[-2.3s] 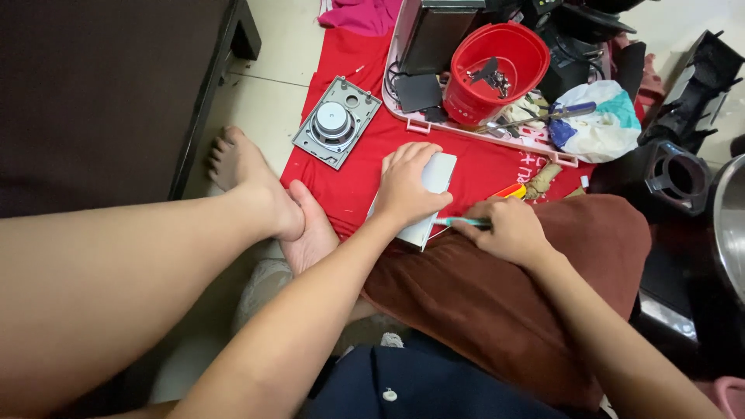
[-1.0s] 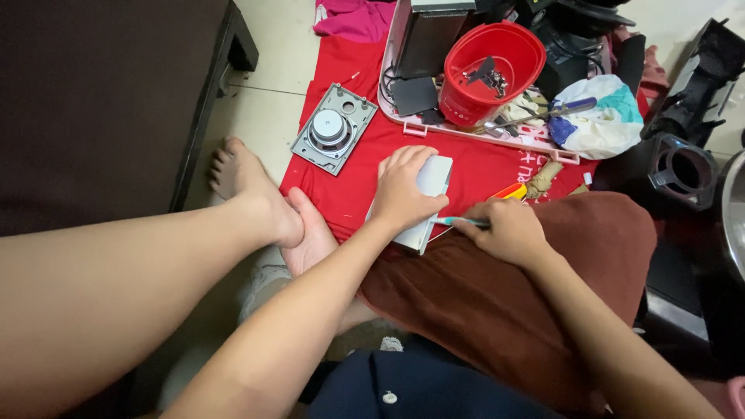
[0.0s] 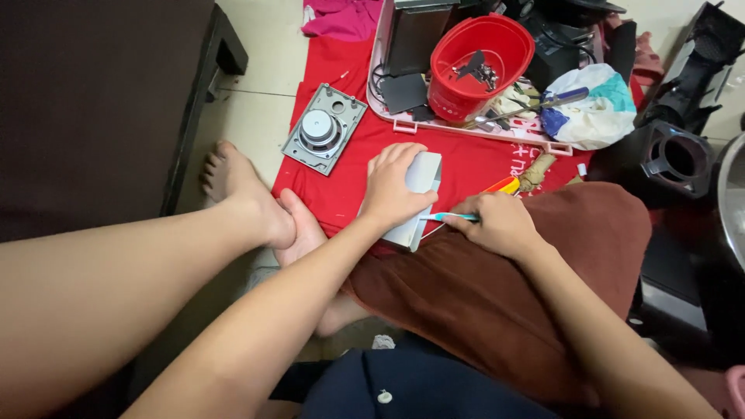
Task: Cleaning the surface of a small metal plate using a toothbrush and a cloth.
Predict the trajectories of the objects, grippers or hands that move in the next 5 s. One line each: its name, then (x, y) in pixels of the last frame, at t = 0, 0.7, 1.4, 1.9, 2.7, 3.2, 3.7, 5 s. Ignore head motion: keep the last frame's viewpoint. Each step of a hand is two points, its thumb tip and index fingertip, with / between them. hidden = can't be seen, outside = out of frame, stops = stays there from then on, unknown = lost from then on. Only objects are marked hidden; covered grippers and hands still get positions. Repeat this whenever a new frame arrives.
teal and white toothbrush: (455, 216) (462, 213) (461, 209) (462, 205) (471, 202) (469, 203) (465, 208) (462, 214)
left hand: (434, 196)/(425, 150) (437, 194)/(428, 148) (437, 194)/(428, 148) (438, 188)/(422, 145) (248, 136)/(268, 178) (269, 163)/(283, 174) (236, 139)/(235, 158) (357, 190)/(403, 149)
right hand: (453, 221)/(455, 221) (451, 221)/(457, 221) (453, 224)/(462, 216) (454, 221)/(456, 209) (468, 217)/(476, 213) (465, 214)/(473, 213) (465, 212)/(460, 212) (460, 216)/(460, 213)

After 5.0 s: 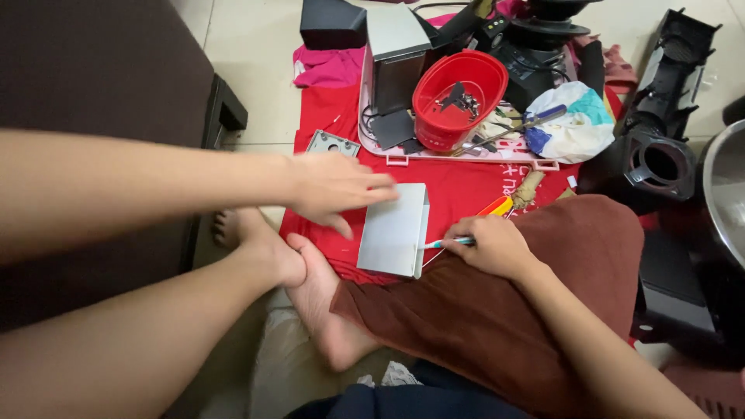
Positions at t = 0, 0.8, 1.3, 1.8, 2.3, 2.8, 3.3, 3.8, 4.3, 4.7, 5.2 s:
left hand: (345, 232)/(385, 188) (342, 267)/(382, 198) (370, 269)/(386, 197) stops

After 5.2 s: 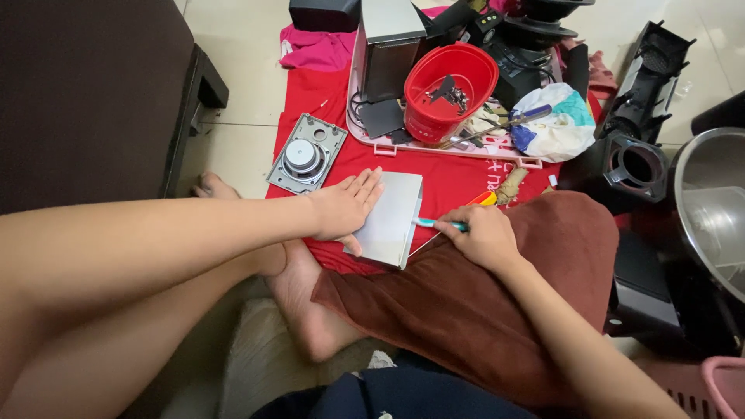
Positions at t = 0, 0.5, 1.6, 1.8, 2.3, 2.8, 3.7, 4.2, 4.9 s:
silver metal speaker casing: (384, 219) (385, 219) (386, 219) (385, 218) (385, 215) (356, 228) stops
teal and white toothbrush: (442, 225) (443, 225) (441, 228) (440, 228) (441, 228) (420, 221) (410, 237) (406, 235) (403, 235)
left hand: (356, 257)/(378, 184) (357, 256)/(378, 183) (356, 255)/(380, 183) (355, 252)/(393, 180) (411, 230)/(370, 161) (374, 235)/(359, 198) (382, 190)/(355, 198) (378, 188)/(349, 194) (377, 184)/(348, 196)
right hand: (441, 228)/(441, 225) (442, 227)/(443, 226) (440, 229)/(439, 228) (440, 230)/(439, 228) (442, 233)/(442, 230) (426, 222)/(429, 233) (404, 242)/(409, 239) (398, 244)/(410, 251) (395, 239)/(399, 245)

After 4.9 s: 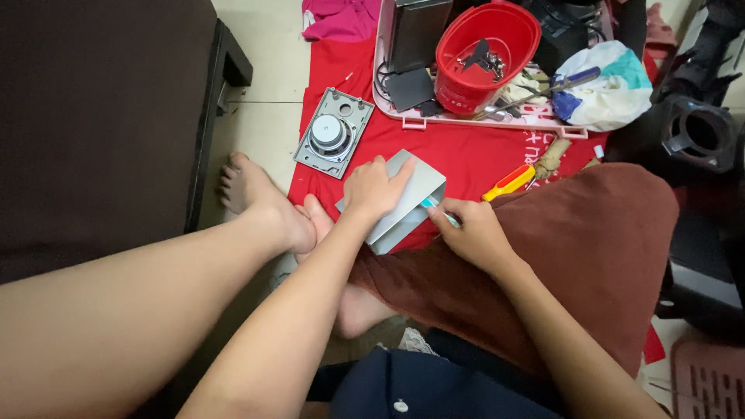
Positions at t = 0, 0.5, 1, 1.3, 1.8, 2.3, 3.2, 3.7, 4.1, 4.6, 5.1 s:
teal and white toothbrush: (441, 213) (436, 212) (446, 229) (453, 227) (455, 224) (450, 231) (448, 238) (447, 245) (434, 254) (433, 252) (433, 247)
right hand: (433, 217)/(437, 223) (426, 214)/(436, 227) (430, 226)/(428, 229) (428, 226)/(423, 227) (433, 212)/(422, 205) (432, 231)/(417, 220) (433, 242)/(416, 223) (437, 254)/(414, 231) (426, 252)/(407, 232) stops

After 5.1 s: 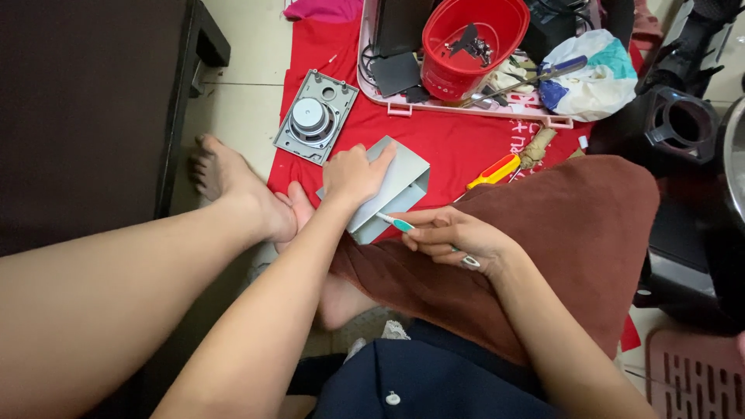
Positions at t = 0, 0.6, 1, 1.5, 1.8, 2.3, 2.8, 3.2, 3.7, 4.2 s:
right hand: (413, 234)/(390, 217) (414, 237)/(393, 217) (416, 219)/(397, 205) (416, 221)/(399, 202) (413, 233)/(394, 211) (415, 232)/(394, 210) (416, 233)/(396, 213) (416, 234)/(396, 214) (416, 237)/(396, 217) (415, 227)/(399, 207)

